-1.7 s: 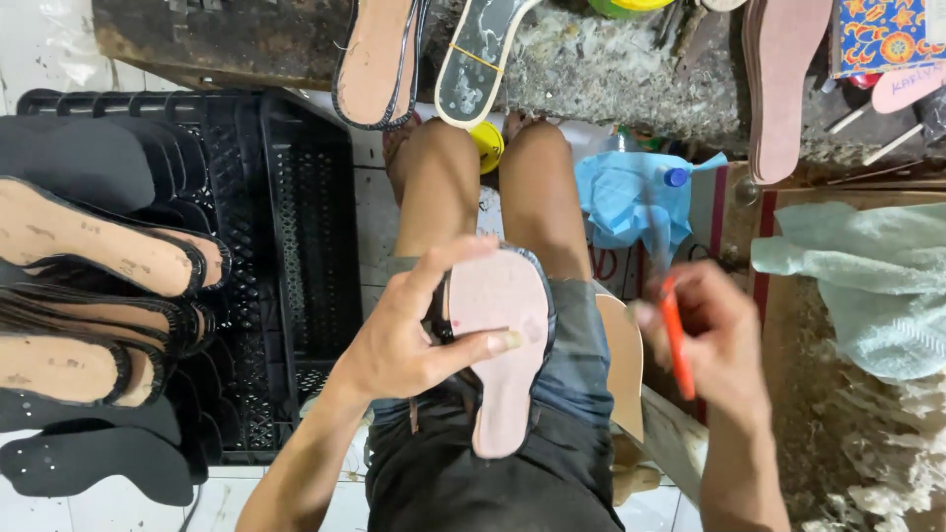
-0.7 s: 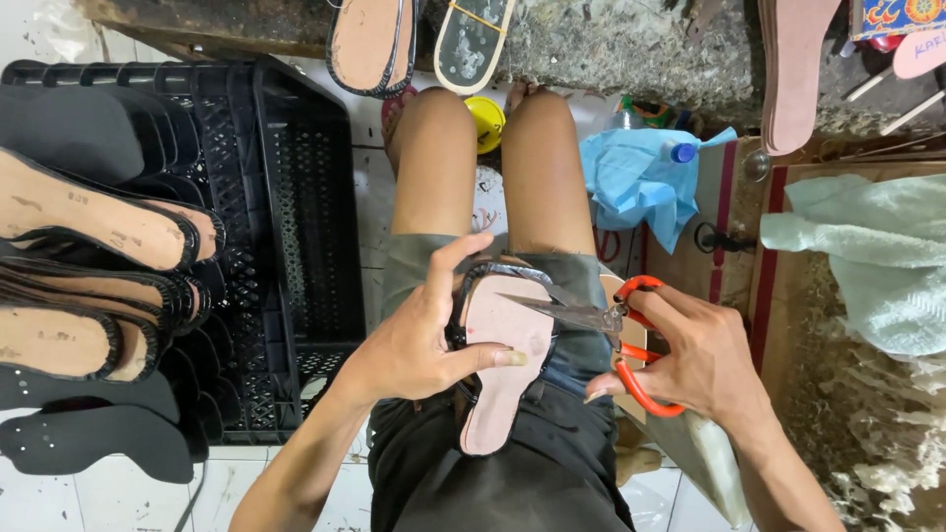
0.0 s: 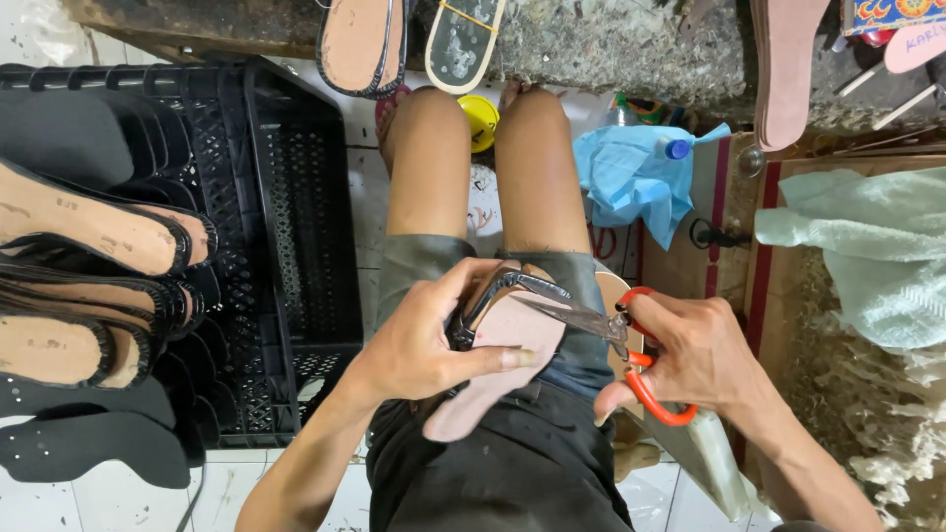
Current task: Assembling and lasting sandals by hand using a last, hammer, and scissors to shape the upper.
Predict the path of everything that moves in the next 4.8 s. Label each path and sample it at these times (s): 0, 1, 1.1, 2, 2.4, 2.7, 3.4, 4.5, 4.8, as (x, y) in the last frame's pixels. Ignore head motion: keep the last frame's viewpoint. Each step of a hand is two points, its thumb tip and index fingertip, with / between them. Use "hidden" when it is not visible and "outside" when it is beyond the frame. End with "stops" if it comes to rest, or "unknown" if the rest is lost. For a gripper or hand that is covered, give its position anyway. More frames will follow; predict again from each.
orange-handled scissors: (615, 330) (610, 322) (612, 322) (626, 85) (630, 13) stops
black strappy sandal with pink underside: (500, 355) (481, 370) (475, 375) (481, 247) (471, 243) (469, 242) (464, 254) (559, 212) (564, 209)
wooden shoe last: (476, 299) (503, 296) (505, 296) (436, 225) (436, 225) (436, 224) (434, 234) (483, 163) (484, 168)
yellow-lidded tub: outside outside outside outside outside outside (657, 112) hidden hidden
left hand: (525, 362)/(517, 270) (533, 358)/(545, 280) (533, 355)/(543, 277) (580, 235)/(562, 209) (584, 220)/(548, 209) (588, 219)/(552, 203) (571, 232)/(543, 209) (587, 212)/(569, 187) (590, 212)/(565, 178)
right hand: (592, 417)/(667, 341) (579, 401)/(650, 329) (581, 397)/(647, 326) (621, 122)/(655, 91) (643, 39)/(652, 11) outside (671, 155)/(677, 135) (549, 139)/(548, 134) (553, 145)/(545, 141)

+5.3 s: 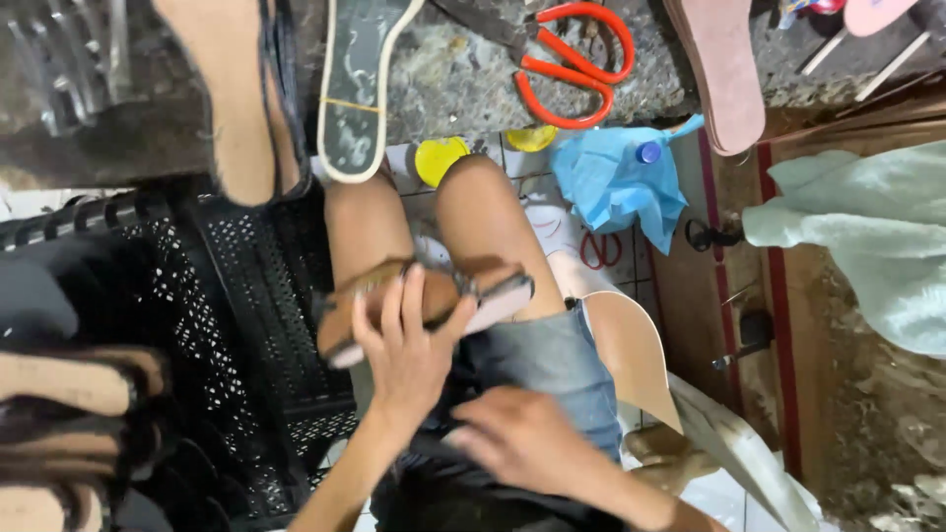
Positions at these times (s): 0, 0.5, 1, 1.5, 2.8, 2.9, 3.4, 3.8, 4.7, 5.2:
black strappy sandal with pink underside: (436, 318) (423, 301) (416, 313) (422, 310) (249, 341) (195, 335) (281, 328) (427, 78) outside hidden
wooden shoe last: (406, 299) (317, 312) (305, 320) (309, 319) (345, 407) (339, 413) (392, 394) (421, 350) (447, 316) (474, 308)
black-handled hammer: (440, 446) (480, 435) (551, 293) (619, 319) (420, 470) stops
left hand: (442, 317)/(469, 292) (406, 321)/(424, 250) (382, 321)/(404, 261) (385, 324)/(409, 264) (316, 379)/(284, 347) (276, 380)/(218, 337) (233, 378)/(323, 319) (469, 419)/(456, 321) (477, 337)/(448, 295) (495, 323)/(464, 288)
right hand: (462, 430)/(464, 407) (455, 480)/(454, 428) (527, 303)/(539, 330) (577, 327)/(558, 350) (385, 474)/(410, 417) (393, 477)/(414, 419) (400, 445)/(389, 385) (481, 234)/(476, 198) outside unknown

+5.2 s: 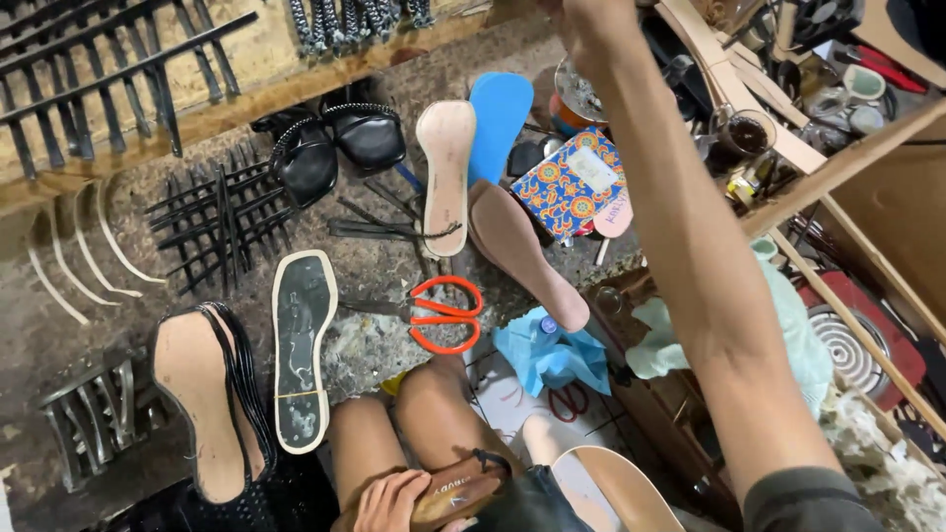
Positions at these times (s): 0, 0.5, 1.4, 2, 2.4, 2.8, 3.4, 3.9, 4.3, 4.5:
wooden shoe last: (440, 495) (440, 498) outside outside outside outside outside outside outside outside
black padded sandal sole with tan underside: (204, 402) (204, 402) (204, 402) (204, 402) (204, 402) (189, 397) outside outside outside outside
left hand: (461, 505)/(429, 478) (463, 511)/(431, 470) outside outside outside outside outside outside outside outside

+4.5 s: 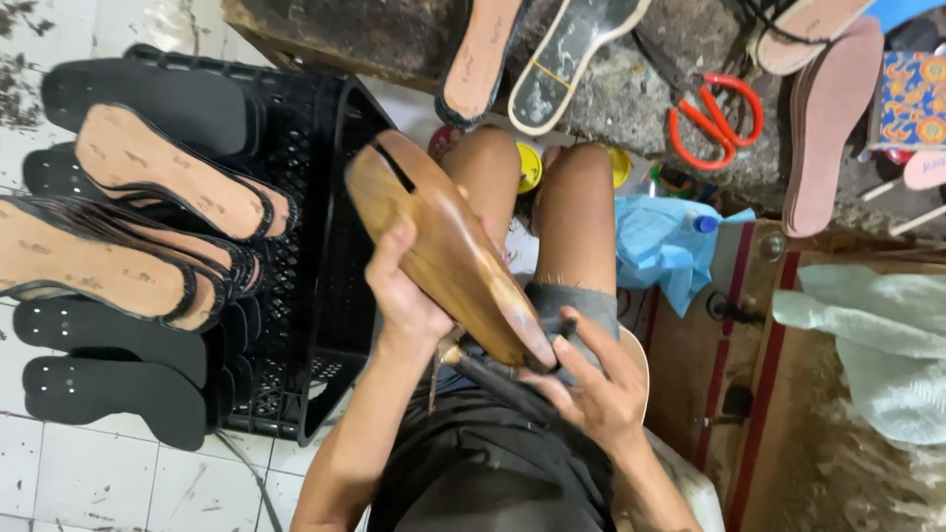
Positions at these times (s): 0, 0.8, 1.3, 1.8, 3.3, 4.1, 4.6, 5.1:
wooden shoe last: (448, 251) (423, 234) (436, 246) (522, 418) (485, 291) (493, 324) (538, 364) (534, 368)
black padded sandal sole with tan underside: (532, 362) (513, 342) (477, 310) (499, 337) (466, 246) (483, 267) (557, 266) (552, 274)
thin black strap: hidden hidden hidden hidden outside outside (582, 213) (568, 218)
thin black strap: hidden hidden hidden hidden outside outside (609, 203) (597, 208)
left hand: (407, 228)/(465, 200) (364, 193)/(418, 172) (385, 199)/(432, 191) (528, 392)/(561, 392) (498, 272)/(482, 260) (504, 304)/(456, 276) (560, 324)/(562, 278) (558, 331)/(542, 294)
right hand: (525, 378)/(558, 335) (537, 362)/(533, 362) (519, 366)/(518, 343) (569, 331)/(550, 300) outside outside (586, 282)/(582, 268) (586, 285)/(578, 284)

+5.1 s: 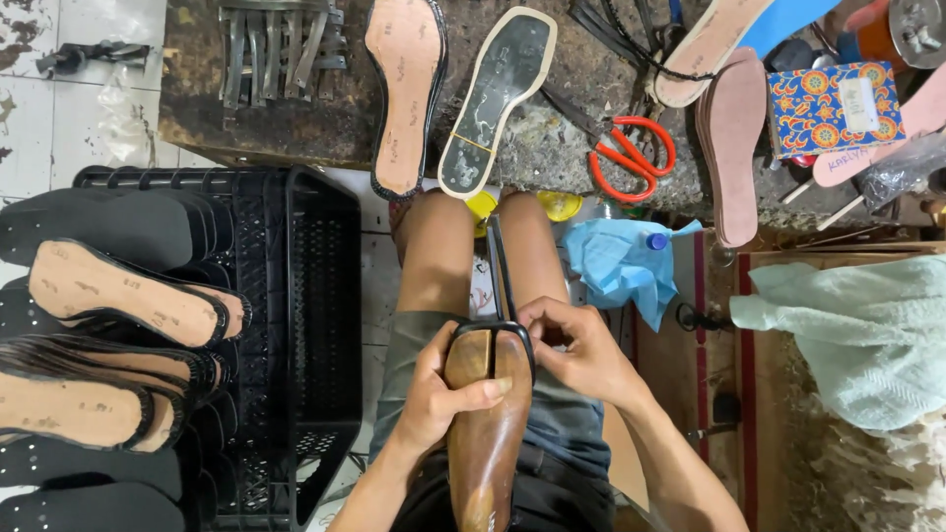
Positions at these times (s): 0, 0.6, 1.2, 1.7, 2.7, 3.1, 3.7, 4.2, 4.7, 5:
wooden shoe last: (485, 426) (460, 438) (478, 446) (480, 445) (494, 486) (494, 490) stops
black padded sandal sole with tan underside: (494, 327) (470, 349) (487, 345) (465, 329) (484, 382) (489, 386) (486, 418) stops
thin black strap: (497, 273) (519, 306) (541, 299) (521, 373) (501, 445) (512, 448) (503, 480) (500, 484) stops
thin black strap: (506, 270) (601, 110) (577, 127) (577, 127) hidden hidden hidden hidden hidden hidden
left hand: (501, 385)/(484, 350) (468, 412)/(458, 374) (504, 411)/(484, 368) (507, 389)/(474, 349) (449, 377)/(490, 368) (483, 456)/(493, 396) (463, 490)/(467, 434) (459, 495)/(455, 435) (465, 494)/(464, 431) (467, 496)/(466, 431)
right hand: (525, 334)/(516, 334) (594, 135)/(610, 150) (535, 318)/(527, 313) (555, 386)/(531, 368) (544, 448)/(547, 451) (540, 448)/(547, 447) (546, 455)/(545, 442) (545, 457)/(543, 450) (537, 443)/(533, 444) (533, 445)/(529, 444)

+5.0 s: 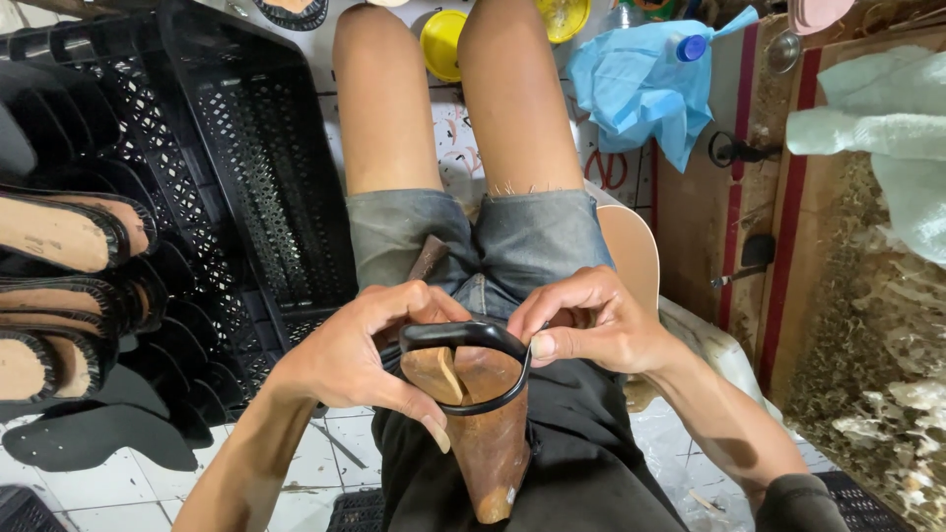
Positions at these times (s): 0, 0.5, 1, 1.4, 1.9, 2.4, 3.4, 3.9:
wooden shoe last: (480, 420) (504, 427) (481, 407) (491, 407) (492, 403) (509, 403) (503, 406) (476, 437)
black padded sandal sole with tan underside: (464, 334) (499, 351) (468, 314) (481, 299) (485, 304) (516, 309) (516, 309) (492, 368)
thin black strap: (485, 408) (516, 423) (489, 390) (499, 375) (496, 377) (505, 374) (515, 373) (480, 424)
left hand: (442, 428)/(436, 347) (475, 437)/(510, 344) (458, 413)/(465, 328) (487, 383)/(464, 284) (459, 400)/(443, 409) (449, 377)/(447, 368) (469, 343)/(473, 333) (458, 381)/(558, 374)
right hand: (526, 351)/(521, 349) (550, 362)/(507, 358) (520, 394)/(497, 341) (501, 363)/(485, 275) (503, 344)/(500, 289) (544, 349)/(543, 279) (540, 356)/(540, 285) (502, 418)/(490, 348)

